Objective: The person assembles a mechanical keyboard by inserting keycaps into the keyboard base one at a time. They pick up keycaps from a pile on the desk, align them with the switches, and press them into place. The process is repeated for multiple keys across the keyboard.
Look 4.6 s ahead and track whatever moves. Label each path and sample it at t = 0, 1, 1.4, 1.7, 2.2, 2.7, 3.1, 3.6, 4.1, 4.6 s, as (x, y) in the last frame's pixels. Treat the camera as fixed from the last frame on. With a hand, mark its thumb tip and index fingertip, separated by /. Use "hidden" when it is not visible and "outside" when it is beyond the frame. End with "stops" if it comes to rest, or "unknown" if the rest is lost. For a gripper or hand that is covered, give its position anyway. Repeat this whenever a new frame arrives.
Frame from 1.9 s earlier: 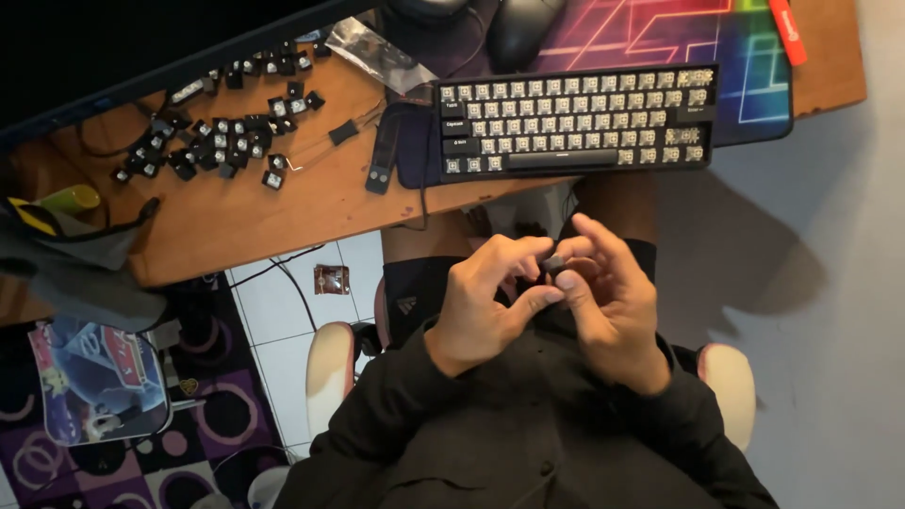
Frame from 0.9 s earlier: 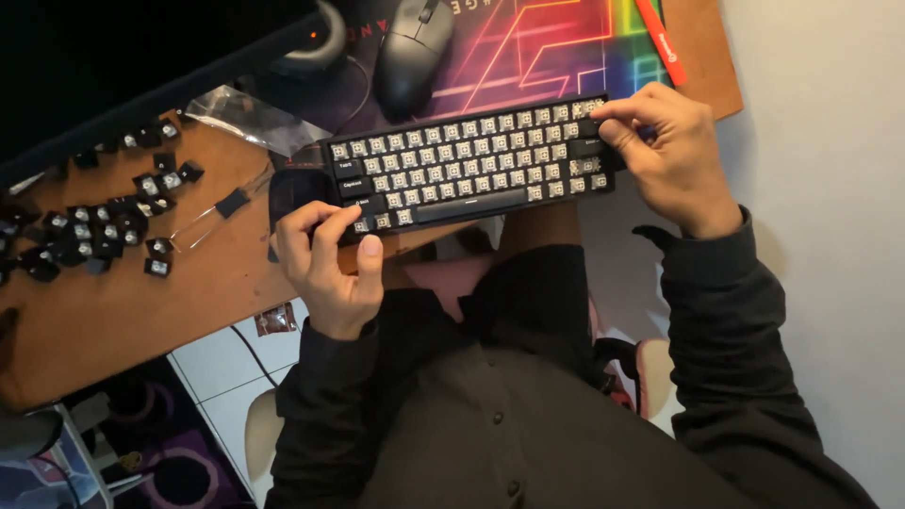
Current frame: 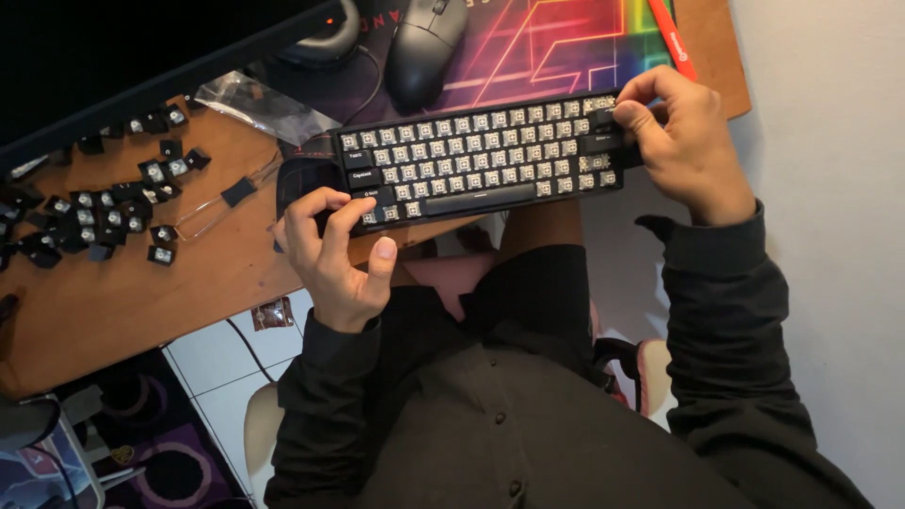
black Backspace keycap: (607, 119) (605, 125) (597, 156) (595, 162) (611, 164) (602, 124) (600, 119) (594, 103) stops
left hand: (382, 240)/(371, 205) (379, 241)/(370, 203) (379, 243)/(370, 205) (368, 242)/(364, 202) (342, 239)/(345, 205) stops
right hand: (620, 105)/(621, 114) (615, 126)/(616, 116) (613, 148)/(606, 146) (604, 146)/(610, 157) (610, 167)/(612, 163) (616, 114)/(610, 117) (613, 107)/(608, 113) (606, 82)/(608, 95) (600, 83)/(610, 95) (595, 89)/(603, 97)

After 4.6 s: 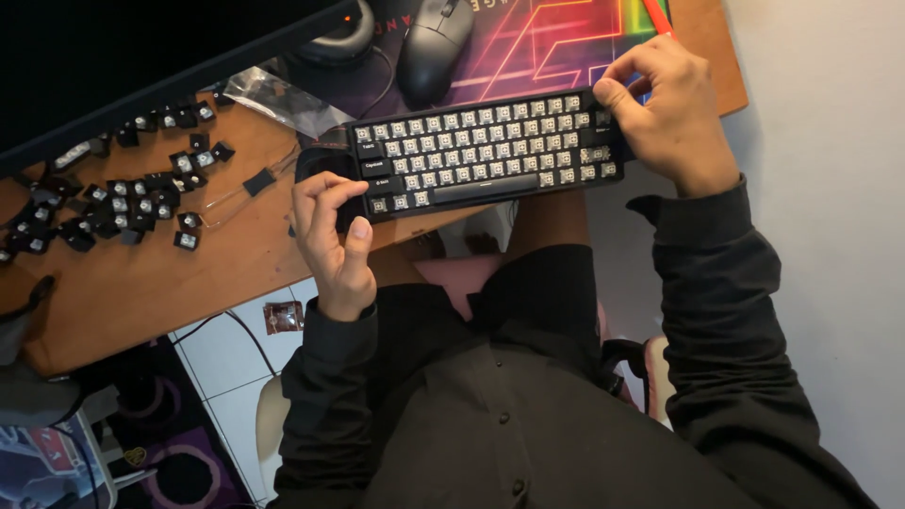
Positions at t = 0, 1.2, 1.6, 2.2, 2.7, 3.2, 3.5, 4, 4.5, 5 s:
small black keycap: hidden hidden hidden hidden hidden hidden hidden (517, 249) (578, 122) (583, 103)
left hand: (358, 218)/(368, 190) (379, 226)/(373, 195) (346, 244)/(347, 227) (163, 220)/(150, 200) (169, 186)/(164, 181) (183, 174)/(168, 177) (211, 173)/(195, 168) (536, 253)/(517, 235) (574, 136)/(590, 115) (574, 107)/(583, 98)
right hand: (599, 82)/(607, 90) (594, 153)/(644, 89) (588, 150)/(605, 107) (591, 139)/(613, 100) (548, 201)/(561, 174) (464, 298)/(461, 282) (496, 282)/(491, 265) (522, 263)/(525, 236) (562, 174)/(593, 149) (611, 203)/(615, 195)

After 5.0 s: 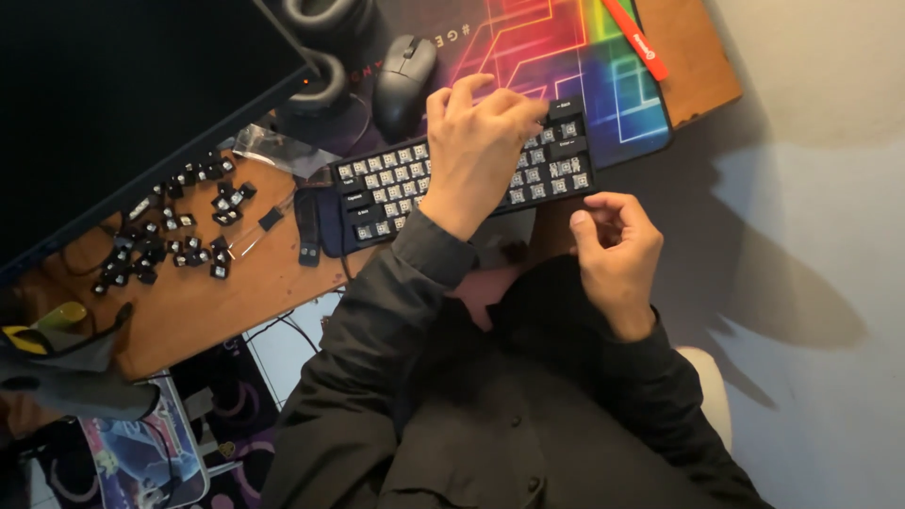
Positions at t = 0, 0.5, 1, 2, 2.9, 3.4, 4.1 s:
small black keycap: (539, 117) (530, 115) (531, 116) hidden (558, 132) stops
left hand: (533, 121)/(535, 113) (527, 125)/(529, 113) (505, 105)/(533, 99) (579, 120)/(569, 126) (535, 156)/(540, 138) (550, 159)/(543, 130) (551, 158)/(545, 135)
right hand: (579, 212)/(584, 203) (577, 217)/(577, 213) (576, 223)/(574, 221) (586, 220)/(583, 218) (572, 115)/(579, 126) (578, 118)/(578, 124) (578, 120)/(582, 121)

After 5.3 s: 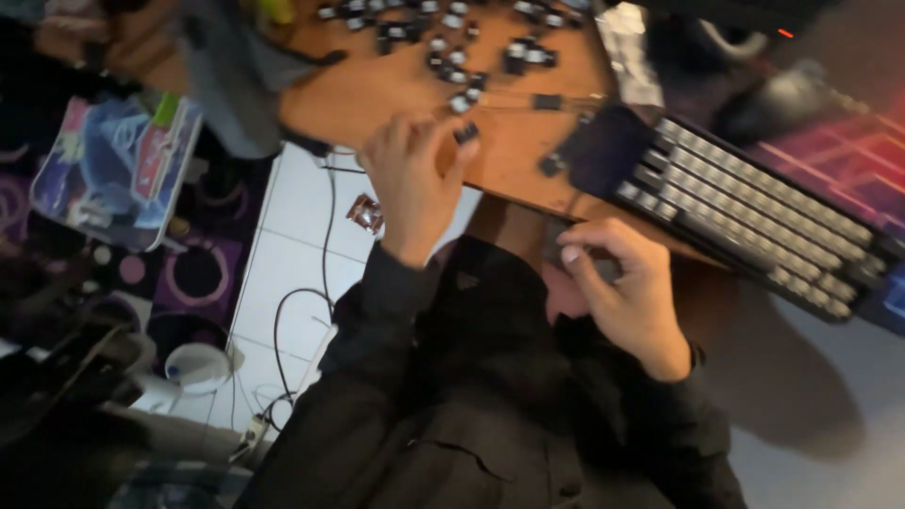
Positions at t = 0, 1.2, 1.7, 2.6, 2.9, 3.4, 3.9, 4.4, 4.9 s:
small black keycap: (465, 133) (432, 87) stops
long black Shift keycap: outside outside outside (467, 98) (533, 190) (680, 348) (676, 385) (862, 306) (861, 293)
left hand: (483, 149)/(465, 133) (403, 24)/outside (400, 22)/outside (413, 29)/(404, 0) (414, 36)/(422, 19) (651, 328)/(655, 304) (671, 404)/(684, 377) (772, 325)/(783, 309) (826, 309)/(852, 287)
right hand: (569, 244)/(563, 238) (439, 127)/(431, 120) outside (488, 85)/(476, 116) (550, 205)/(546, 183) (658, 357)/(663, 338) (666, 393)/(701, 365) (865, 316)/(880, 311) (864, 304)/(871, 293)

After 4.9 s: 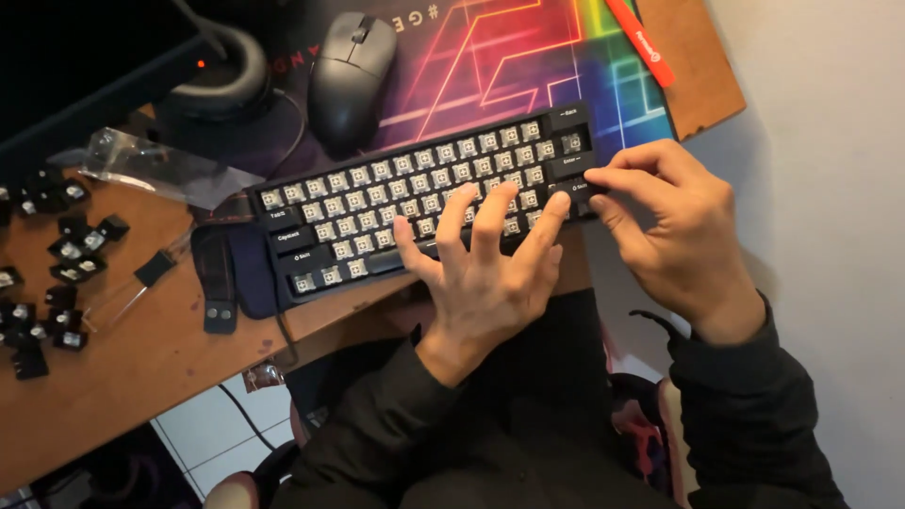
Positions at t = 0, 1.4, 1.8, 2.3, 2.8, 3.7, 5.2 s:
left hand: (556, 244)/(562, 196) (540, 228)/(554, 199) (459, 272)/(455, 242) (556, 226)/(565, 205) (555, 220)/(567, 197) (538, 187)/(558, 184) (536, 207)/(557, 222)
right hand: (596, 188)/(590, 175) (593, 181)/(604, 163) (597, 177)/(609, 175) (593, 180)/(602, 169) (589, 182)/(600, 186) (607, 184)/(601, 185) (602, 190)/(584, 187)

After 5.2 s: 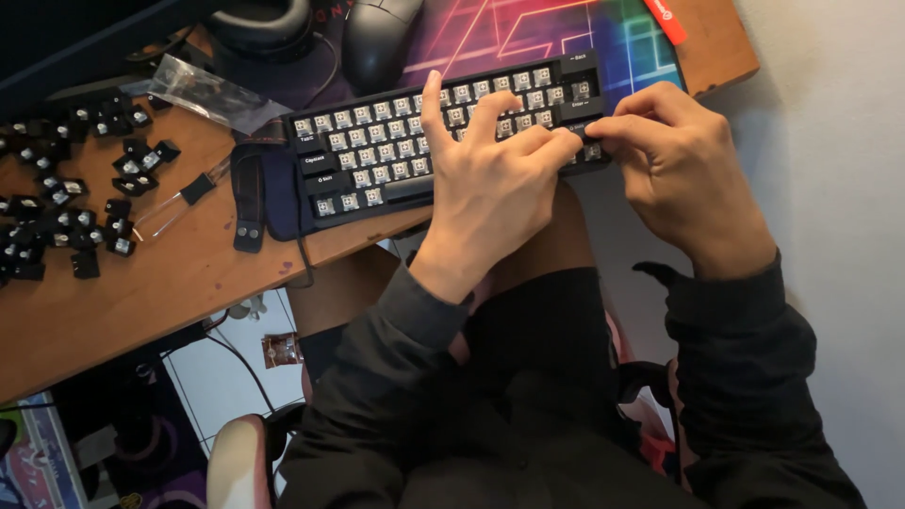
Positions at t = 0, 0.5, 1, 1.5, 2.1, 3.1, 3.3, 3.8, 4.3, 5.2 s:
left hand: (543, 135)/(562, 152) (539, 151)/(563, 141) (448, 159)/(454, 132) (353, 206)/(327, 162) (326, 232)/(296, 165) (298, 195)/(312, 176) (288, 161)/(286, 159) (307, 164)/(326, 200) (338, 175)/(340, 182) (322, 177)/(326, 190)
right hand: (610, 132)/(591, 127) (617, 143)/(586, 126) (602, 135)/(606, 121) (562, 146)/(609, 135) (622, 162)/(583, 130) (589, 160)/(596, 117) (592, 158)/(596, 121) (609, 170)/(611, 125) (605, 167)/(609, 123) (594, 165)/(606, 125)

